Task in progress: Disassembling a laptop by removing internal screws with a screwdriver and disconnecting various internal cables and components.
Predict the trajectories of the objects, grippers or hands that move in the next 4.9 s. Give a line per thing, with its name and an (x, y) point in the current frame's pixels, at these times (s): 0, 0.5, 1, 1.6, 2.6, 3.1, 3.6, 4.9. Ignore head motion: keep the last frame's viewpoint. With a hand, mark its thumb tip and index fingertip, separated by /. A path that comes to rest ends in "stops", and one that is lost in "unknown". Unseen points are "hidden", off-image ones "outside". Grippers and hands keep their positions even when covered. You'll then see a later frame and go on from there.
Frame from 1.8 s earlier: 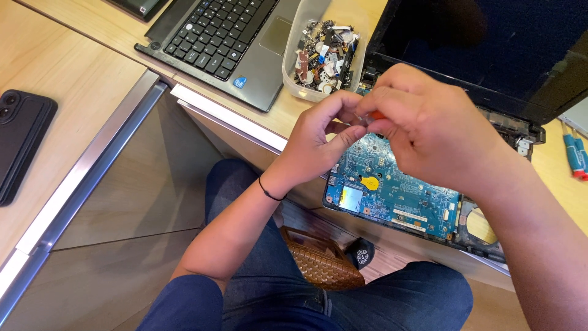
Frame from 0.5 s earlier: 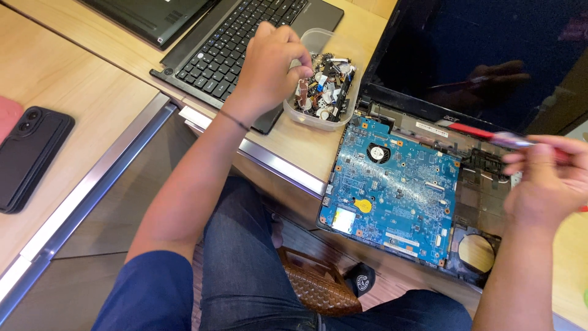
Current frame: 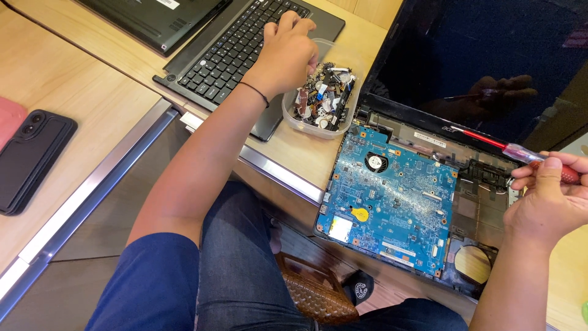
red screwdriver with orange handle: (519, 153) (520, 155) (522, 155) (520, 155) (494, 161) (493, 162) (493, 163) (503, 162)
left hand: (301, 68)/(309, 74) (308, 73)/(313, 71) (307, 68)/(312, 68) (308, 77)/(314, 75) (399, 146)/(398, 148) (407, 150)/(409, 152) (408, 151)/(409, 152) (414, 148)/(416, 151)
right hand: (553, 159)/(552, 159) (553, 159)/(554, 161) (555, 159)/(557, 162) (555, 158)/(555, 161) (535, 169)/(542, 158) (533, 168)/(540, 161) (534, 169)/(542, 165) (513, 164)/(569, 158)

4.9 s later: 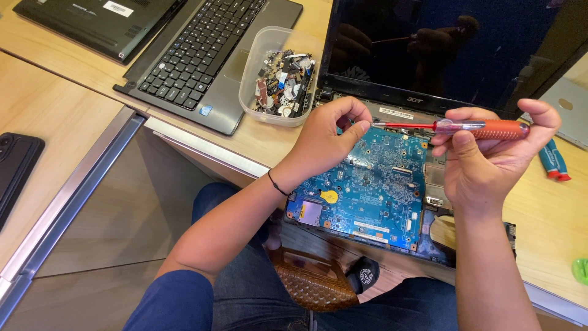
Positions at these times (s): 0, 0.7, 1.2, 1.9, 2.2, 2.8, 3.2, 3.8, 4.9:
red screwdriver with orange handle: (452, 127) (439, 132) (346, 132) (328, 131) (329, 131) (328, 131) (325, 131) (325, 132) (298, 123)
left hand: (366, 125)/(368, 127) (300, 142)/(312, 139) (286, 146)/(298, 148) (278, 151)/(292, 161) (277, 154)/(292, 163) (277, 155)/(293, 165) (277, 154)/(292, 162) (278, 154)/(294, 163) (300, 141)/(302, 135)
right hand: (462, 127)/(515, 112) (446, 129)/(493, 111) (344, 133)/(372, 102) (327, 131)/(348, 96) (328, 131)/(350, 96) (328, 131)/(350, 97) (325, 134)/(345, 99) (326, 135)/(346, 101) (295, 131)/(299, 110)

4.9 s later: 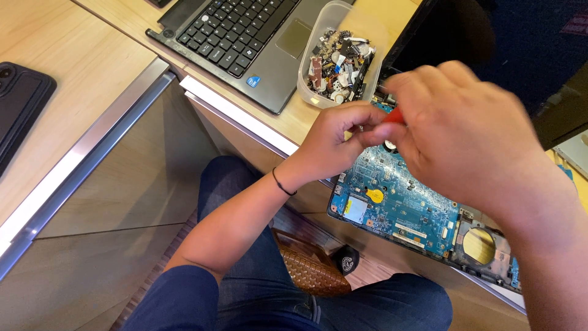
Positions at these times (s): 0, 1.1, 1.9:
red screwdriver with orange handle: (388, 120) (380, 126) (438, 151)
left hand: (380, 137)/(386, 132) (373, 137)/(378, 114) (352, 155)/(353, 158)
right hand: (388, 128)/(397, 106) (376, 140)/(392, 123) (459, 147)/(474, 140)

